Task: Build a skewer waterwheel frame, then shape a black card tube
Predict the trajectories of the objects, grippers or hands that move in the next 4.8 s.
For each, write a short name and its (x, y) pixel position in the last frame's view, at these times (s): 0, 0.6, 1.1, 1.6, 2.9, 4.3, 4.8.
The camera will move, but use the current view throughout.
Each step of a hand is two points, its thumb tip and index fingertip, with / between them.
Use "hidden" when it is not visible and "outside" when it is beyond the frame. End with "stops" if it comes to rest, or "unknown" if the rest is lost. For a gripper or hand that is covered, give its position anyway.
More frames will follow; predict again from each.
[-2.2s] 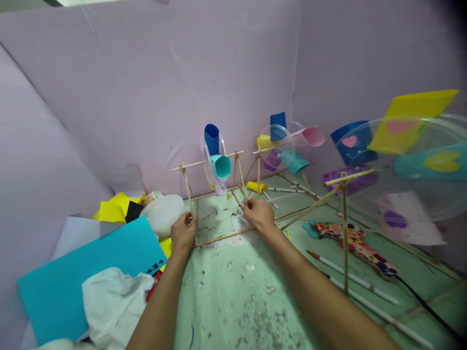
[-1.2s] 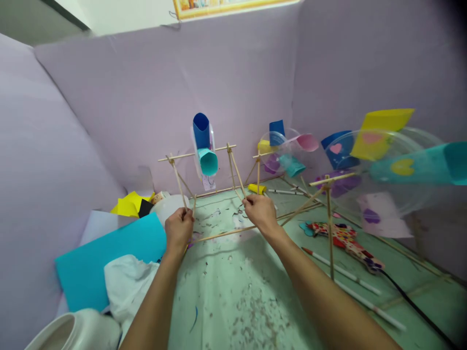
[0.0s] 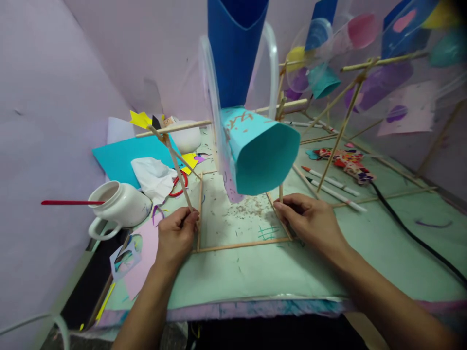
skewer waterwheel with blue and patterned teal paper cups: (235, 151) (235, 145) (244, 139) (248, 141) (229, 141) (209, 158) (208, 160)
left hand: (195, 214)/(197, 222) (195, 213)/(197, 221) (201, 202)/(202, 211) stops
right hand: (276, 204)/(275, 207) (277, 200)/(273, 202) (276, 191)/(274, 196) (275, 191)/(275, 197) (283, 184)/(279, 187) (292, 205)/(274, 201) (292, 206)/(276, 203)

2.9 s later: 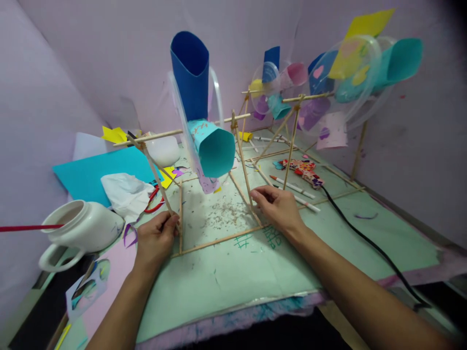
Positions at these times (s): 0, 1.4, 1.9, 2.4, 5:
skewer waterwheel with blue and patterned teal paper cups: (203, 156) (186, 172) (184, 174) (188, 170) (217, 156)
right hand: (252, 193)/(251, 196) (263, 212)/(248, 209) stops

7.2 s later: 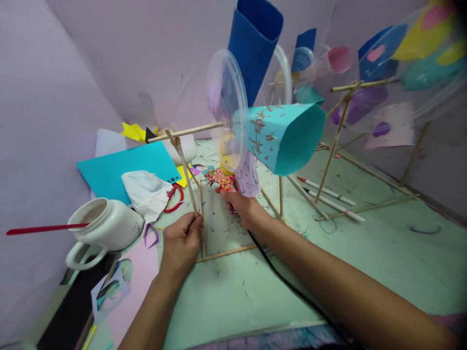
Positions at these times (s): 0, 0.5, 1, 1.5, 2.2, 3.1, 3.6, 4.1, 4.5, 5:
skewer waterwheel with blue and patterned teal paper cups: (252, 144) (247, 150) (225, 153) (222, 153) (225, 151) (226, 155) (227, 154) (228, 154) (238, 152) (240, 151)
floral-patterned hot glue gun: hidden (292, 248) (348, 254) (344, 254) (339, 254) (339, 254) (339, 254) (339, 254) (335, 252) (412, 230)
teal paper flower cutout: hidden (253, 232) (317, 220) (322, 221) (315, 223) (355, 185) (334, 167) (317, 151) stops
small teal paper petal cutout: hidden (281, 221) (332, 245) (331, 250) (337, 212) (378, 175) hidden hidden hidden hidden
left hand: (200, 219)/(201, 231) (200, 219)/(200, 231) (199, 222)/(197, 219) stops

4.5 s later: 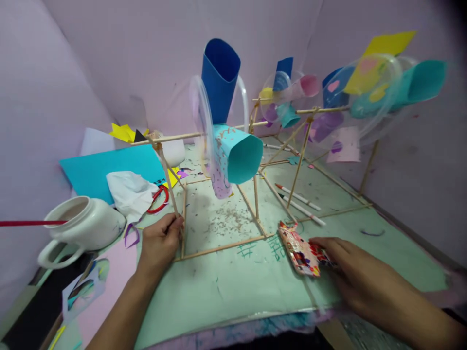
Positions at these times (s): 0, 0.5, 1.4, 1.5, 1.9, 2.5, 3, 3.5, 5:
skewer waterwheel with blue and patterned teal paper cups: (221, 158) (223, 158) (206, 162) (204, 163) (228, 160) (227, 135) (226, 135) (225, 135) (231, 143)
floral-patterned hot glue gun: (302, 252) (355, 231) (286, 187) (275, 178) (267, 179) (256, 177) (256, 177) (258, 178) (319, 210)
right hand: (333, 269)/(307, 249) (344, 255)/(329, 249) (283, 202)/(276, 188) (270, 193)/(265, 181) (255, 186)/(253, 180) (250, 187)/(251, 186) (248, 188)/(250, 186) (249, 188)/(252, 187) (290, 229)/(288, 217)

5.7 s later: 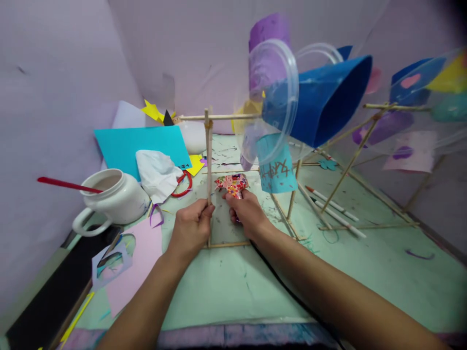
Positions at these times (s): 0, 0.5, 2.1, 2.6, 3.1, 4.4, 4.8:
skewer waterwheel with blue and patterned teal paper cups: (274, 136) (276, 133) (262, 134) (262, 134) (263, 134) (263, 137) (268, 134)
floral-patterned hot glue gun: (233, 186) (232, 169) hidden (225, 177) (226, 179) (238, 214) (239, 216)
right hand: (226, 194)/(226, 194) (225, 180)/(228, 179) unknown

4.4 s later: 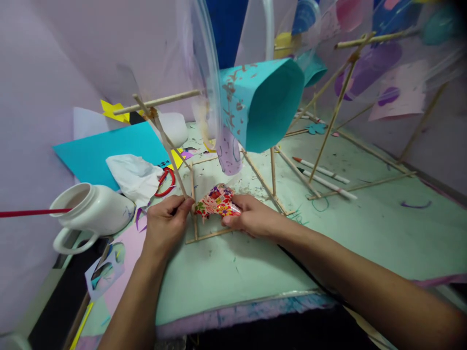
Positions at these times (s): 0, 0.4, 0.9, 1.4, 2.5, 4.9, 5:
floral-patterned hot glue gun: (220, 203) (218, 207) hidden (327, 198) (318, 203) (374, 150) (374, 150)
right hand: (226, 222)/(225, 218) (228, 225)/(225, 221) (272, 240)/(260, 228) (319, 215)/(311, 206) (316, 218)/(306, 204) unknown

